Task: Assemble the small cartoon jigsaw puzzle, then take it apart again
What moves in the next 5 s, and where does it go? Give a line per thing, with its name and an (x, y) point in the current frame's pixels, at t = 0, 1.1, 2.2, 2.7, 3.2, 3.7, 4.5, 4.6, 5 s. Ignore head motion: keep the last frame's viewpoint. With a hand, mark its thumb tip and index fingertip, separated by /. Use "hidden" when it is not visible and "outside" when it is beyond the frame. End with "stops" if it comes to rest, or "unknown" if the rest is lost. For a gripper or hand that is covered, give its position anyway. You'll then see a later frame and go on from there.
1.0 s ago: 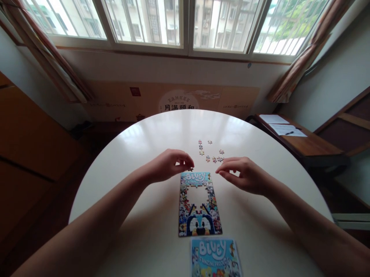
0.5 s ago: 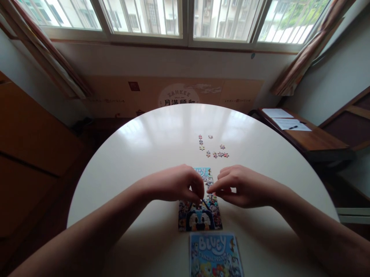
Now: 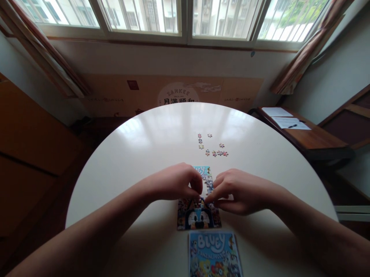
left hand: (196, 197)/(201, 199) (198, 199)/(200, 200) (195, 200)/(186, 192) (181, 202)/(173, 194) (183, 202)/(170, 192) (188, 203)/(172, 192) (173, 134)/(174, 148) (170, 133)/(174, 145) (170, 139)/(175, 143)
right hand: (221, 205)/(206, 211) (220, 204)/(204, 209) (221, 205)/(206, 207) (220, 207)/(205, 209) (221, 207)/(208, 209) (215, 209)/(203, 208) (239, 138)/(235, 131) (235, 139)/(229, 136) (230, 140)/(222, 140)

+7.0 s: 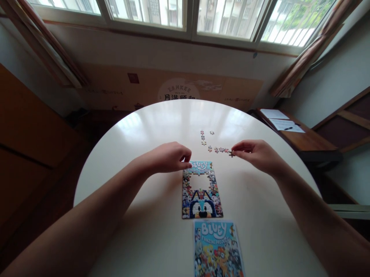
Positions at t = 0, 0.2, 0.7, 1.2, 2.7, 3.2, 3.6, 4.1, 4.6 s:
small dark-patterned jigsaw piece: (232, 154) (240, 151) stops
small bluish jigsaw piece: (203, 138) (203, 138) (203, 138) (202, 137) (207, 159) (208, 164) (208, 165) (206, 169) (200, 187)
left hand: (189, 167)/(184, 168) (189, 160)/(185, 161) (183, 143)/(184, 145) (178, 139)/(180, 141) (204, 163)/(207, 162) (206, 166)/(205, 165) (206, 167)/(203, 168) (201, 170)/(201, 172) (190, 188)/(185, 184)
right hand: (233, 154)/(231, 152) (241, 150)/(240, 149) (235, 144)/(230, 143) (206, 136)/(209, 139) (210, 161)/(205, 149) (212, 163)/(207, 155) (212, 166)/(207, 159) (210, 173)/(208, 173) (207, 187)/(206, 192)

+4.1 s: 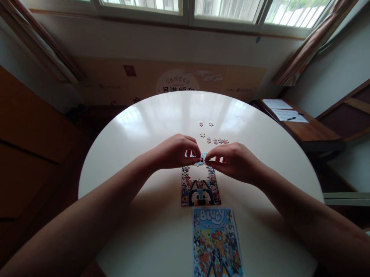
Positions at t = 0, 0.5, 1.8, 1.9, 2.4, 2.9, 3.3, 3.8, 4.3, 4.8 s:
small bluish jigsaw piece: (203, 160) (198, 178) stops
left hand: (199, 161)/(199, 163) (189, 178)/(183, 175) (193, 176)/(185, 173) (195, 175)/(184, 173) (190, 175)/(178, 169) (189, 176)/(178, 168) (189, 174)/(177, 168) (189, 174)/(177, 168) (193, 164)/(176, 160) (195, 161)/(177, 158)
right hand: (208, 164)/(206, 164) (205, 178)/(205, 182) (207, 179)/(203, 184) (208, 174)/(203, 177) (213, 183)/(204, 186) (213, 184)/(204, 185) (214, 182)/(207, 181) (213, 180)/(204, 183) (245, 132)/(239, 131) (242, 146)/(240, 144)

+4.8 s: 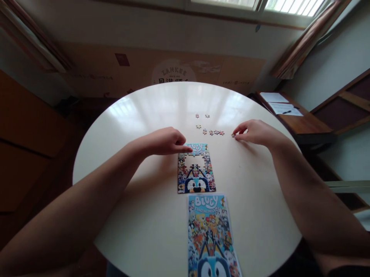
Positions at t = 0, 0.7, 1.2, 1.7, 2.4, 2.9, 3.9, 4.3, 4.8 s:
small dark-patterned jigsaw piece: (234, 135) (234, 139) (234, 142) (210, 154) (192, 164) stops
left hand: (189, 152)/(172, 148) (188, 151)/(171, 148) (188, 152)/(171, 150) (186, 160)/(172, 156) (182, 168)/(172, 160) (182, 168)/(173, 160) (192, 153)/(187, 144) (197, 161)/(199, 132) (194, 163)/(202, 135)
right hand: (236, 137)/(234, 135) (237, 144)/(235, 141) (238, 146)/(235, 145) (213, 156)/(204, 151) (197, 164)/(189, 161) (197, 162)/(190, 162) (219, 126)/(215, 126) (233, 115)/(229, 114) (240, 113)/(237, 109)

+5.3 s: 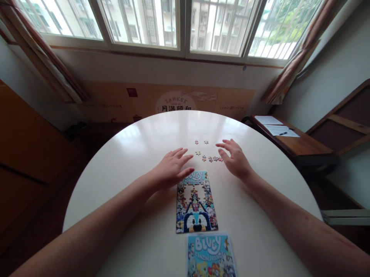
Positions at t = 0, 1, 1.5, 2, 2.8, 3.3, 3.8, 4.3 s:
small yellowish jigsaw piece: (198, 153) (191, 159) (181, 167) (190, 182) (193, 178) (192, 179) (189, 190) (189, 192)
left hand: (195, 169)/(193, 157) (191, 161)/(194, 158) (180, 168)/(180, 168) (188, 185)/(190, 182) (193, 180)/(195, 177) (194, 182)/(190, 179) (183, 184)/(175, 181) (182, 187)/(175, 182)
right hand: (220, 150)/(216, 147) (204, 157)/(202, 158) (206, 181)/(201, 183) (204, 185)/(198, 187) (195, 184)/(198, 180) (196, 182)/(194, 183) (194, 188)/(192, 191) (193, 191)/(191, 194)

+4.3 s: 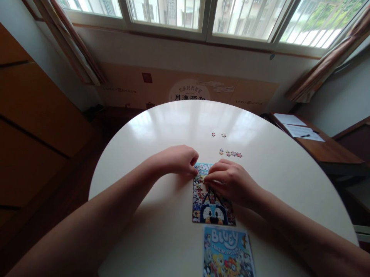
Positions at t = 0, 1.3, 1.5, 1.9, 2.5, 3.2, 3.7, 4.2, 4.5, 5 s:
left hand: (197, 176)/(190, 171) (205, 175)/(206, 147) (206, 177)/(207, 147) unknown
right hand: (209, 181)/(206, 184) (225, 193)/(217, 190) (224, 193)/(216, 191) (222, 193)/(215, 192) (221, 192)/(215, 190) (245, 144)/(241, 144) (248, 141)/(242, 139) (229, 148)/(223, 148) (228, 135)/(225, 135) (210, 134)/(217, 134)

